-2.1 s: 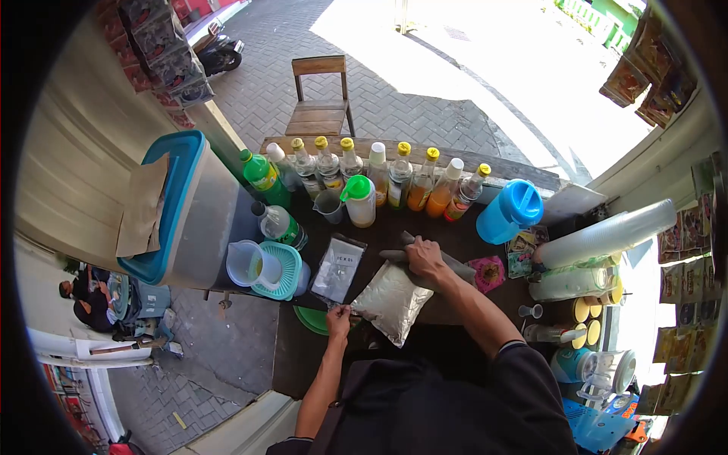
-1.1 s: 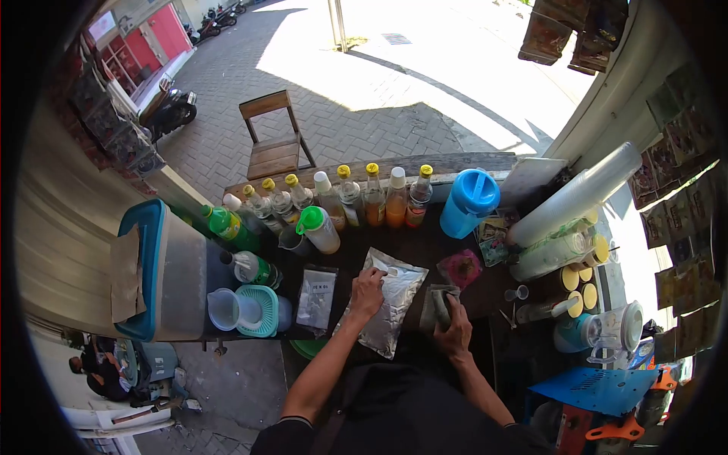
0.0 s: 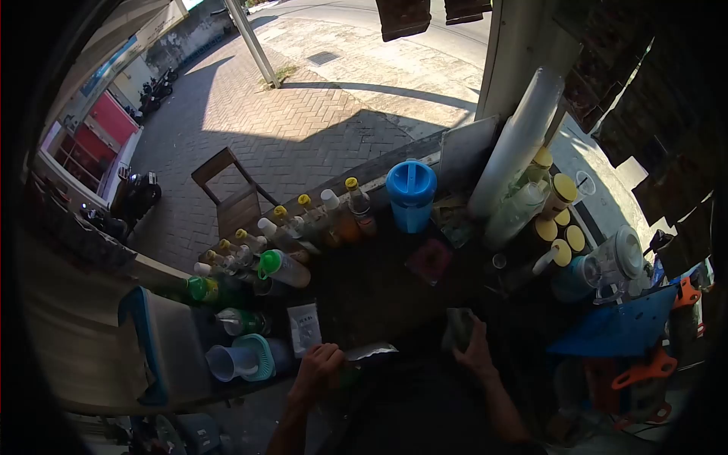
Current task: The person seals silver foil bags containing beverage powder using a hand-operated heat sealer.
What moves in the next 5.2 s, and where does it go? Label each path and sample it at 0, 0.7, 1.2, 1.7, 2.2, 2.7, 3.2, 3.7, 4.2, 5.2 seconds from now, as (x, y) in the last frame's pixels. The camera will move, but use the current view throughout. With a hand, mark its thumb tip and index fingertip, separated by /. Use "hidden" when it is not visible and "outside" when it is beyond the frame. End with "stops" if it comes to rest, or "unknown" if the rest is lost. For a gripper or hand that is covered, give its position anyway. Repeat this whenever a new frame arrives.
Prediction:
plain silver foil bag: (366, 354) (265, 417) (282, 373) (346, 285) (370, 310) (367, 302) (370, 315) (365, 315) (363, 309) (362, 320)
gray wiping cloth: (457, 330) (359, 386) (387, 368) (434, 330) (420, 298) (367, 336) (359, 262) (364, 257) (371, 310) (346, 277)
left hand: (343, 362)/(341, 360) (219, 448)/(221, 450) (236, 387)/(238, 389) (337, 318)/(341, 314) (371, 354)/(374, 362) (379, 358)/(378, 349) (377, 357)/(380, 353) (358, 356)/(362, 357) (358, 360)/(364, 360) (356, 360)/(364, 363)
right hand: (455, 346)/(469, 317) (368, 375)/(341, 377) (395, 367)/(373, 371) (441, 342)/(432, 314) (419, 310)/(428, 280) (380, 350)/(357, 336) (361, 271)/(342, 262) (371, 270)/(365, 246) (364, 321)/(345, 322) (352, 286)/(336, 279)

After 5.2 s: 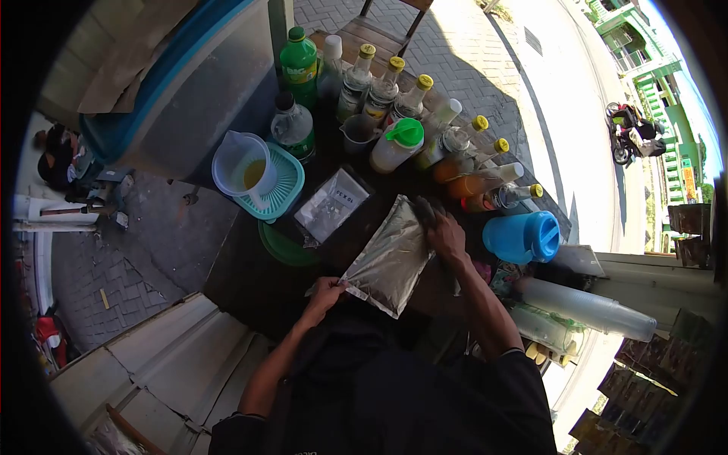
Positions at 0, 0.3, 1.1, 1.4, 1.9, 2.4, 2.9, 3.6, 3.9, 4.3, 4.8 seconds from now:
plain silver foil bag: (390, 258) (397, 255) (391, 260) (404, 258) (405, 255) (412, 252) (404, 258) (409, 257) hidden hidden hidden
gray wiping cloth: (430, 221) (405, 253) (421, 217) (453, 216) (426, 192) (426, 283) (436, 258) (402, 346) (455, 273) (454, 256) (433, 224)
left hand: (346, 281)/(347, 289) (345, 279)/(341, 285) (344, 275)/(337, 284) (373, 280)/(358, 248) (414, 287)/(416, 237) (412, 266)/(414, 236) stops
right hand: (424, 232)/(420, 211) (391, 259)/(380, 247) (425, 223)/(423, 210) (453, 220)/(452, 214) (433, 207)/(430, 195) (420, 296)/(432, 275) (434, 254)/(445, 244) (401, 340)/(400, 331) (464, 250)/(465, 251) (452, 251)/(464, 235) (443, 228)/(444, 224)

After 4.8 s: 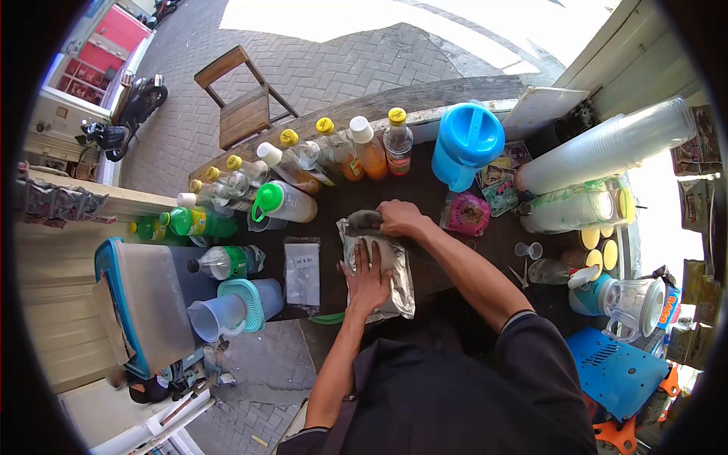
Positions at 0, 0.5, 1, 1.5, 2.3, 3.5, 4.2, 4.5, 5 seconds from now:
gray wiping cloth: (373, 222) (397, 213) (411, 306) (423, 305) (493, 299) (388, 353) (445, 295) (463, 338) (440, 283)
right hand: (384, 217)/(385, 211) (401, 223)/(394, 201) (405, 323)/(424, 292) (414, 305)/(429, 282) (475, 309)/(483, 286) (390, 351)/(376, 340) (440, 294)/(442, 271) (441, 320)/(436, 307) (429, 281)/(428, 267)

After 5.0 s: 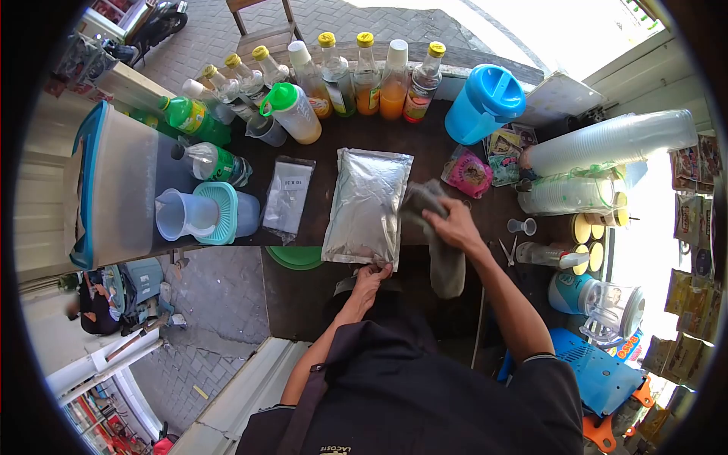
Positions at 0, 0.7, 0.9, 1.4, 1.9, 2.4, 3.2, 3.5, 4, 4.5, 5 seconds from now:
plain silver foil bag: (367, 208) (364, 208) (368, 205) (362, 206) (313, 200) (316, 218) (357, 197) (361, 197) (352, 208) (367, 204) (375, 175)
gray wiping cloth: (437, 227) (421, 192) (408, 275) (440, 289) (433, 254) (416, 268) (431, 271) (377, 219) (380, 188) (443, 180) (429, 214)
left hand: (392, 263)/(390, 268) (383, 264)/(386, 268) (380, 262)/(383, 267) (329, 236)/(330, 252) (289, 147)/(301, 165) (307, 187)/(300, 193) (316, 228)/(327, 221) (315, 239)/(324, 230) (321, 241)/(333, 229) (332, 239)/(342, 228) (359, 169)/(371, 157)
right hand: (427, 221)/(427, 209) (410, 187)/(413, 174) (417, 286)/(411, 279) (425, 279)/(430, 263) (428, 250)/(450, 210) (419, 254)/(425, 236) (432, 255)/(448, 240) (398, 235)/(389, 214) (376, 188)/(362, 176) (434, 185)/(431, 168) (429, 206)/(429, 181)

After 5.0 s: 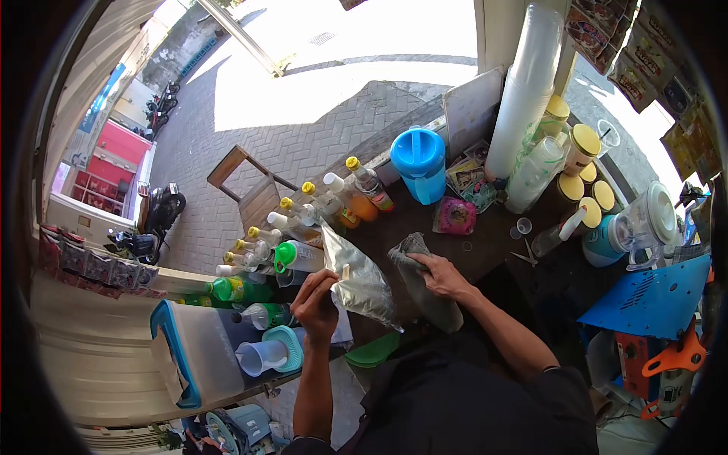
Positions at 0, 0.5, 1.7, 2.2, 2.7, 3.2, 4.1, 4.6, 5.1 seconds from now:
plain silver foil bag: (359, 280) (272, 289) (216, 398) outside outside hidden hidden hidden hidden
gray wiping cloth: (423, 279) (412, 318) hidden hidden hidden hidden hidden hidden hidden
left hand: (334, 289)/(334, 279) (246, 295)/(230, 287) (234, 429)/(224, 411) (353, 440)/outside outside unknown
right hand: (421, 273)/(410, 256) (408, 309)/(396, 296) (273, 355)/(268, 331) (355, 398)/(343, 401) outside unknown

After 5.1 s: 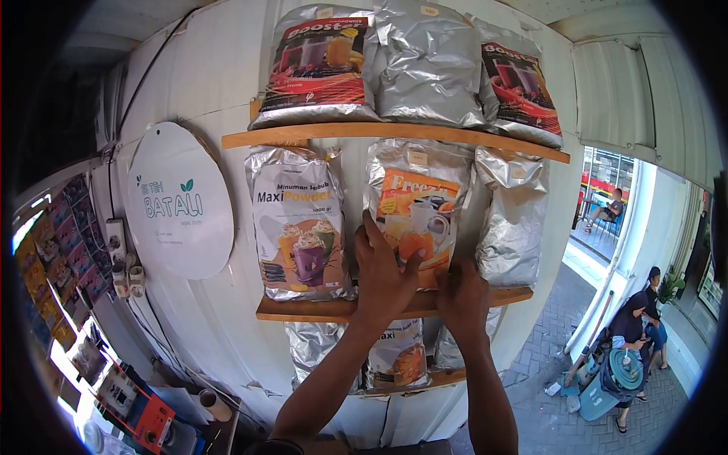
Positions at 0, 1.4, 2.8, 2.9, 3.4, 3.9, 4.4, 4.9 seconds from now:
foil bag with orange Freeze label: (416, 216) outside hidden hidden hidden hidden hidden hidden
left hand: (415, 252)/(362, 215) outside unknown
right hand: (443, 273)/(451, 268) outside unknown

